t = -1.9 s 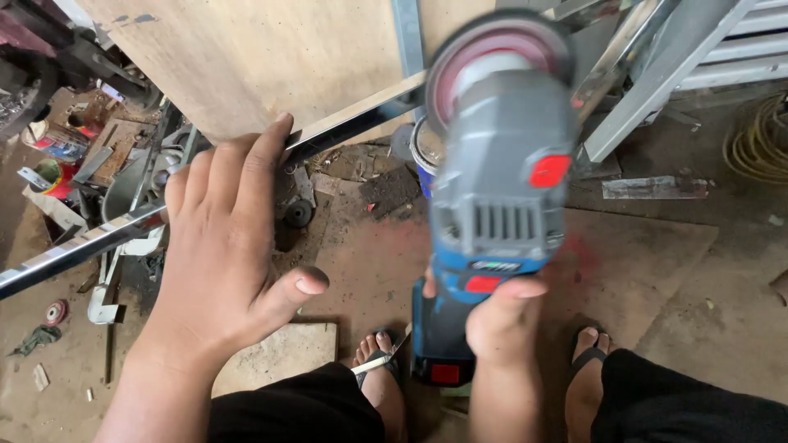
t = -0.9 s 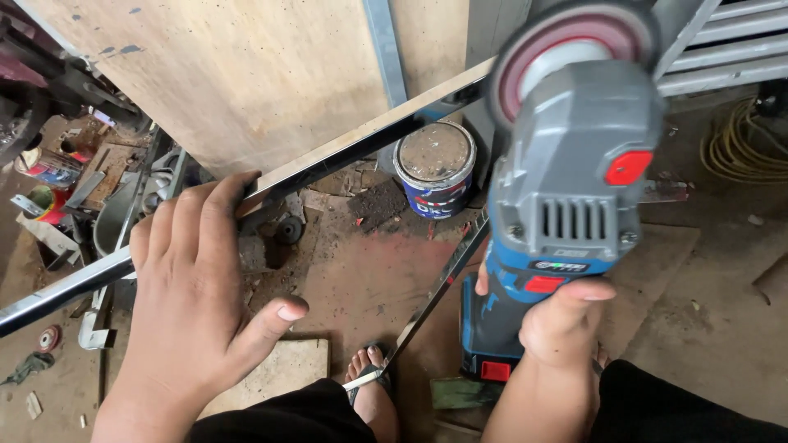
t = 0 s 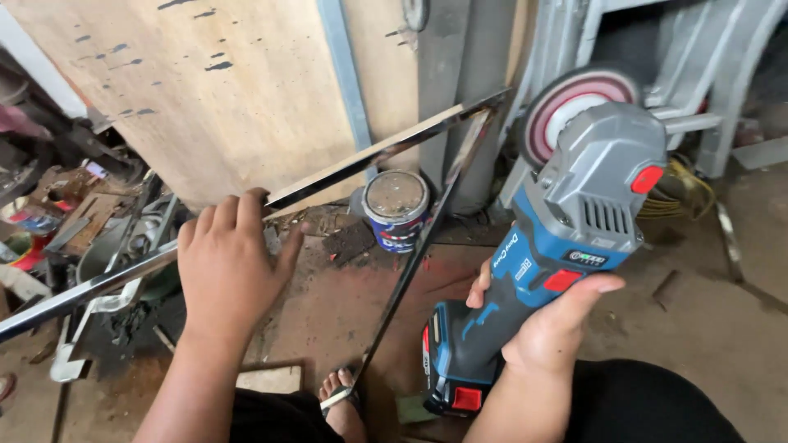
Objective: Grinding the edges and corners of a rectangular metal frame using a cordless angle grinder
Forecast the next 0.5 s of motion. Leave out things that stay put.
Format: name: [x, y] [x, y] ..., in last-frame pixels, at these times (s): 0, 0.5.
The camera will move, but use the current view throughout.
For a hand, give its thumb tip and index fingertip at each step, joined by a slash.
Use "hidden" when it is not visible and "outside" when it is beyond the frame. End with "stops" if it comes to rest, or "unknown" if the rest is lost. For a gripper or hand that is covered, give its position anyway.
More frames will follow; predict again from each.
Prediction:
blue and grey cordless angle grinder: [560, 240] [626, 260]
shiny rectangular metal frame: [289, 197] [297, 180]
left hand: [302, 225]/[257, 193] [310, 206]/[252, 208]
right hand: [618, 289]/[526, 232] [727, 285]/[592, 243]

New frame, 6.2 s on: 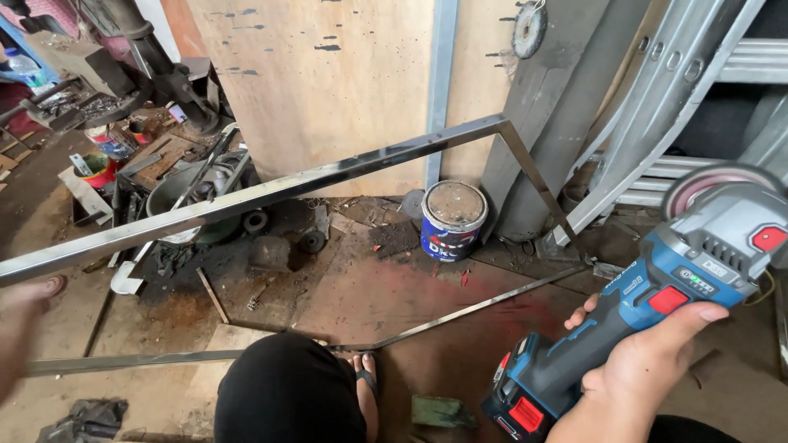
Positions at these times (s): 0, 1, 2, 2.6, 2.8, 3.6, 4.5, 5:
blue and grey cordless angle grinder: [659, 289] [645, 288] [640, 284] [639, 284] [639, 283] [640, 303] [739, 320] [751, 309]
shiny rectangular metal frame: [289, 187] [267, 195] [285, 169] [301, 185] [303, 177] [339, 173] [377, 200] [391, 182]
left hand: [49, 278]/[57, 294] [393, 166]/[418, 128] [406, 159]/[416, 138] [454, 168]/[483, 142] [451, 186]/[484, 161] [342, 192]/[313, 176] [359, 207]/[348, 191] [399, 186]/[355, 187]
right hand: [724, 314]/[650, 278] [706, 305]/[632, 278] [698, 300]/[627, 279] [700, 302]/[623, 278] [699, 301]/[624, 275] [723, 338]/[616, 284] outside/[715, 280] [702, 329]/[714, 260]

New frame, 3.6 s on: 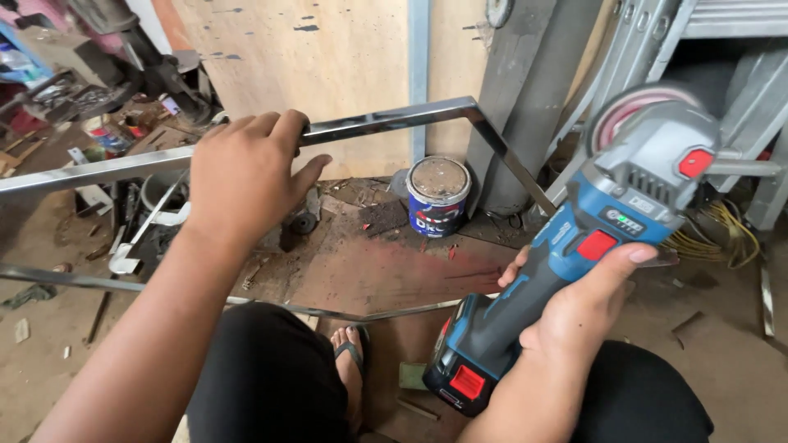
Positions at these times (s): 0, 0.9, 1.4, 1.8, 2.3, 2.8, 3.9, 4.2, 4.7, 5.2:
blue and grey cordless angle grinder: [589, 236] [672, 242] [676, 227] [549, 221] [526, 220] [520, 225] [509, 224] [527, 225] [506, 224] [508, 222]
shiny rectangular metal frame: [314, 133] [349, 155] [365, 141] [354, 124] [355, 128] [351, 133] stops
left hand: [318, 151]/[289, 135] [333, 162]/[321, 147] [373, 145]/[331, 146] [355, 147]/[336, 94] [361, 152]/[333, 112] [351, 160]/[322, 126] [354, 168]/[315, 132] [360, 171]/[316, 135] [362, 168]/[318, 130] [353, 169]/[317, 128]
right hand: [653, 255]/[572, 225] [751, 280]/[660, 214] [632, 247]/[652, 190] [466, 258]/[502, 224] [455, 252]/[495, 219] [451, 258]/[498, 227] [444, 259]/[489, 224] [456, 255]/[507, 221] [447, 256]/[493, 223] [447, 254]/[484, 220]

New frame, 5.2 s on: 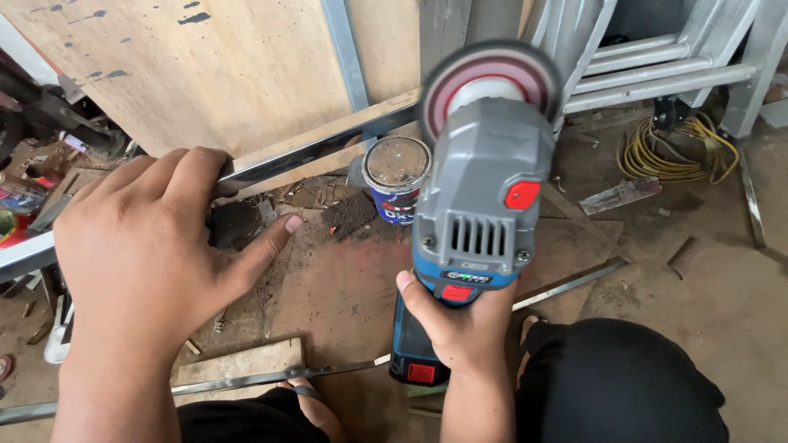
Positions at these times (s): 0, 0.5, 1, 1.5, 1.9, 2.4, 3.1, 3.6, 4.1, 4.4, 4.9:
blue and grey cordless angle grinder: [475, 228] [488, 223] [522, 227] [494, 223] [465, 225] [438, 229] [429, 230] [464, 222] [451, 220] [464, 216] [439, 222]
shiny rectangular metal frame: [259, 169] [259, 163] [254, 153] [252, 149] [265, 158] stops
left hand: [276, 207]/[211, 171] [271, 207]/[209, 169] [270, 192]/[209, 156] [267, 183]/[209, 149] [277, 198]/[221, 158] [277, 199]/[221, 160] [280, 199]/[222, 154] [282, 201]/[222, 162] [276, 200]/[220, 157] stops
right hand: [414, 280]/[447, 232] [423, 275]/[464, 225] [440, 272]/[499, 215] [423, 272]/[462, 226] [406, 275]/[434, 238] [393, 282]/[406, 266] [390, 286]/[402, 271] [409, 274]/[431, 239] [401, 276]/[415, 259] [414, 271]/[432, 245] [395, 281]/[408, 260]

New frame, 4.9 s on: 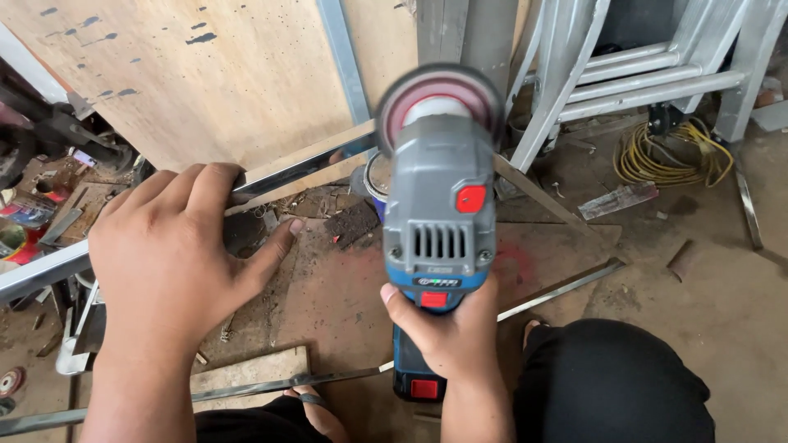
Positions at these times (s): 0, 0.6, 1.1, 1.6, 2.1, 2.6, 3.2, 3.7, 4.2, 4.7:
blue and grey cordless angle grinder: [437, 234] [384, 248] [419, 241] [443, 236] [421, 241] [460, 234] [420, 241] [509, 226] [502, 222] [458, 229]
shiny rectangular metal frame: [268, 178] [263, 178] [266, 179] [267, 180] [267, 180] [269, 183] [260, 176] [242, 183] [276, 162] [263, 176]
left hand: [276, 213]/[224, 180] [276, 211]/[227, 176] [283, 209]/[226, 179] [280, 213]/[226, 183] [275, 214]/[224, 179] [289, 218]/[238, 182] [261, 222]/[230, 156] [314, 216]/[276, 136] [294, 224]/[250, 142] [290, 233]/[225, 170]
right hand: [395, 292]/[407, 271] [366, 314]/[381, 277] [385, 301]/[393, 286] [398, 291]/[426, 245] [384, 299]/[395, 274] [413, 285]/[439, 244] [385, 300]/[396, 278] [441, 275]/[482, 221] [436, 277]/[483, 218] [407, 287]/[441, 235]

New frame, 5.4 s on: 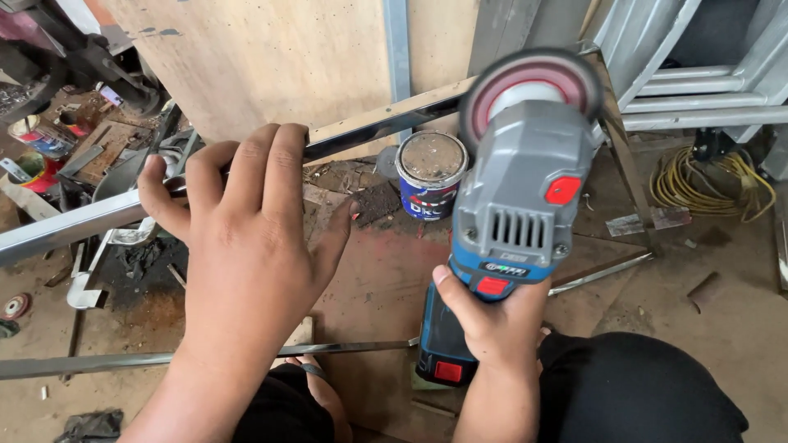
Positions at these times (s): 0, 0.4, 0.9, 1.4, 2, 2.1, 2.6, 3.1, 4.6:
blue and grey cordless angle grinder: [512, 221] [486, 229] [448, 237] [514, 218] [485, 226] [503, 224] [427, 239] [459, 238] [594, 223]
shiny rectangular metal frame: [330, 140] [327, 142] [335, 143] [334, 146] [338, 143] [336, 143] [333, 144] [336, 143] [309, 160]
left hand: [344, 202]/[293, 125] [351, 205]/[297, 125] [349, 205]/[302, 128] [347, 211]/[305, 132] [341, 211]/[302, 131] [341, 213]/[304, 131] [339, 213]/[299, 130] [338, 214]/[302, 134] [441, 183]/[402, 96]
right hand: [450, 275]/[491, 225] [431, 284]/[477, 227] [404, 296]/[428, 258] [441, 265]/[484, 220] [434, 275]/[462, 240] [446, 271]/[480, 232] [399, 303]/[418, 268] [419, 298]/[436, 267] [509, 276]/[552, 225]

